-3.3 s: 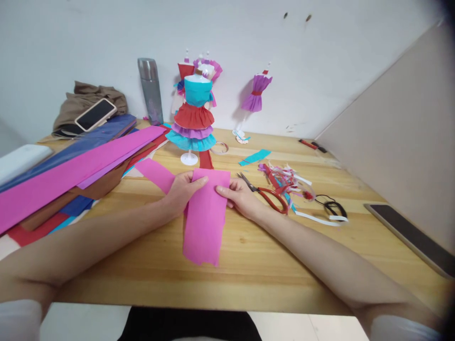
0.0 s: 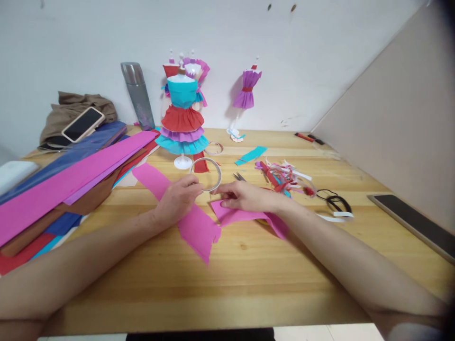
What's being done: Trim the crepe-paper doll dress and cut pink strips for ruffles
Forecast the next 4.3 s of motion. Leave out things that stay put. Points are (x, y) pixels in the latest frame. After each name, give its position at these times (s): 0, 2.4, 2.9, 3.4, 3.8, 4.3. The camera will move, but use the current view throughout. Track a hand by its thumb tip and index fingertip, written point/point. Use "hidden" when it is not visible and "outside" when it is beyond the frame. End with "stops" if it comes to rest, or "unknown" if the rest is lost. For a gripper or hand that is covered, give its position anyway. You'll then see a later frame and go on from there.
short pink crepe-paper piece: (249, 215) (245, 229) (226, 226) (231, 228) (237, 230) (236, 221)
thin white tape roll: (205, 175) (200, 168) (205, 173) (213, 178) (209, 180) (212, 184)
left hand: (199, 188)/(200, 196) (198, 179)/(204, 184) (202, 180)/(202, 182) (212, 185)/(207, 191) (216, 189)/(207, 199) (214, 197)/(216, 202)
right hand: (221, 203)/(210, 197) (216, 193)/(213, 203) (216, 207)/(204, 209) unknown

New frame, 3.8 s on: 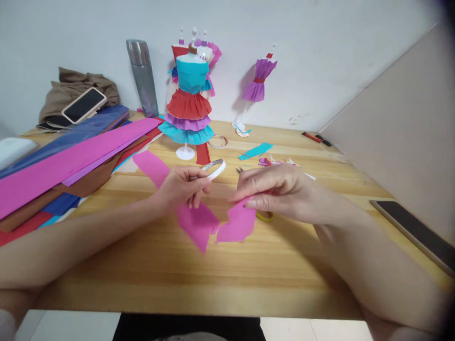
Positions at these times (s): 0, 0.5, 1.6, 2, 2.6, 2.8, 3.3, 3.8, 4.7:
short pink crepe-paper piece: (238, 222) (236, 213) (232, 207) (232, 210) (227, 206) (221, 203) (219, 216) (250, 201) (246, 197)
thin white tape roll: (212, 170) (215, 175) (210, 175) (209, 175) (209, 172) (210, 169) (211, 167) (223, 177) (222, 171)
left hand: (218, 180)/(208, 189) (216, 188)/(217, 193) (212, 200)/(212, 202) (214, 194)/(210, 199) (216, 196)/(214, 196) (211, 177)/(205, 192) (219, 179)/(204, 190) (220, 184)/(215, 192) (203, 176)/(199, 185)
right hand: (235, 202)/(232, 209) (221, 188)/(227, 195) (222, 185)/(227, 192) (219, 185)/(225, 192) (220, 184)/(218, 189) (216, 188)/(209, 184) (215, 197)/(210, 203) (235, 180)/(232, 182) (240, 178)/(238, 181)

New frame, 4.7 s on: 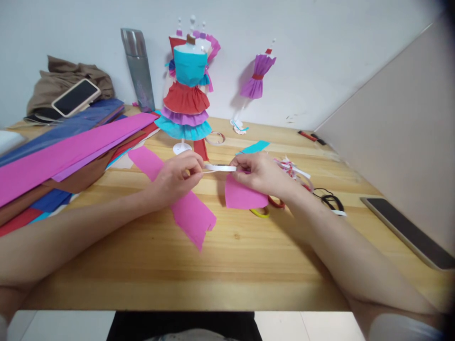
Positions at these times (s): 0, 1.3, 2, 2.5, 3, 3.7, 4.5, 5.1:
short pink crepe-paper piece: (243, 193) (247, 203) (240, 189) (232, 183) (241, 223) (234, 206) (234, 206) (227, 208)
thin white tape roll: (220, 168) (221, 172) (217, 164) (214, 152) (208, 152) (211, 170) (209, 171) (205, 169)
left hand: (200, 173)/(196, 182) (207, 177)/(193, 177) (209, 176)/(206, 179) (209, 168)/(206, 173) (207, 163)/(202, 170) (213, 184)/(208, 193) (208, 193)/(203, 202) (205, 183)/(203, 194)
right hand: (237, 174)/(235, 177) (231, 183)/(236, 180) (228, 174)/(220, 158) (231, 166)/(222, 144) (224, 217)/(229, 224) (222, 184)/(220, 191) (218, 180)/(228, 186) (216, 186)/(220, 194)

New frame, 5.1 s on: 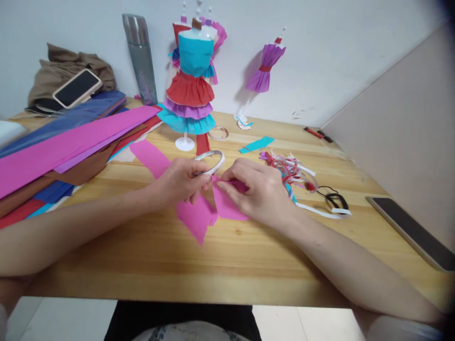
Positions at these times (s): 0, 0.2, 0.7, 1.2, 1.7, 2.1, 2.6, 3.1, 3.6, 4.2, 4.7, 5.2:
short pink crepe-paper piece: (230, 203) (230, 214) (235, 201) (231, 202) (226, 200) (223, 198) (228, 185) (235, 186) (225, 192) stops
left hand: (207, 178)/(205, 189) (209, 176)/(206, 188) (213, 181)/(208, 193) (214, 191)/(206, 195) (214, 184)/(206, 192) (213, 178)/(203, 191) (206, 173)/(200, 187) (207, 175)/(200, 187) (207, 175)/(201, 189) (207, 175)/(201, 189) (210, 177)/(200, 191) (211, 178)/(202, 190)
right hand: (219, 181)/(223, 189) (215, 187)/(221, 195) (220, 178)/(227, 185) (221, 175)/(226, 185) (218, 176)/(223, 184) (217, 176)/(221, 185) (248, 170)/(231, 172) unknown

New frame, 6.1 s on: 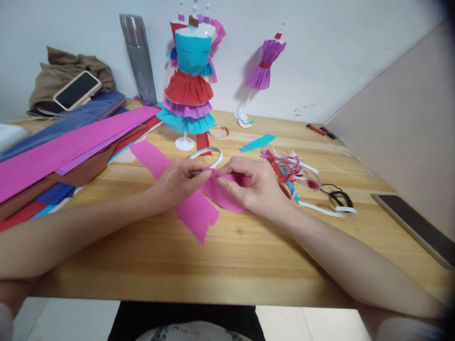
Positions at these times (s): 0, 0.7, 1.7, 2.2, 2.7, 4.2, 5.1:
short pink crepe-paper piece: (224, 192) (225, 195) (222, 195) (234, 180) (231, 181) (224, 181) (237, 190)
thin white tape roll: (205, 160) (208, 163) (209, 163) (219, 145) (222, 142) (214, 155) (216, 157)
left hand: (210, 172)/(199, 186) (214, 176)/(204, 189) (214, 179)/(202, 194) (209, 157)/(198, 148) (215, 170)/(202, 177) (217, 175)/(208, 183) (213, 172)/(203, 186)
right hand: (219, 178)/(219, 184) (219, 173)/(226, 179) (223, 176)/(220, 171) (224, 160)/(231, 163) (226, 155)/(235, 159) (222, 174)/(220, 169) (231, 170)/(236, 170)

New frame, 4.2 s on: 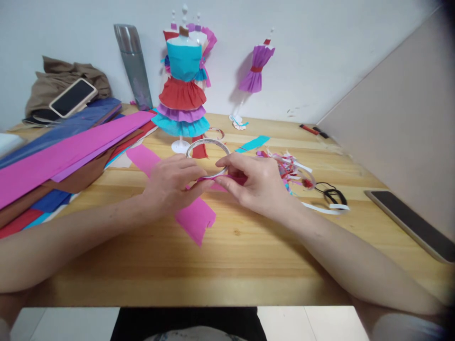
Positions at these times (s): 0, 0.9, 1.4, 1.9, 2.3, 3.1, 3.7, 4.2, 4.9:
short pink crepe-paper piece: (219, 184) (231, 192) (232, 199) (230, 197) (229, 195) (231, 197) (233, 193) stops
right hand: (216, 177)/(215, 171) (225, 173)/(230, 173) (221, 180)/(216, 188) (221, 176)/(223, 184) (220, 176)/(231, 181) (216, 175)/(234, 181) (227, 174)/(232, 179) (223, 176)/(226, 182) (223, 175)/(225, 170)

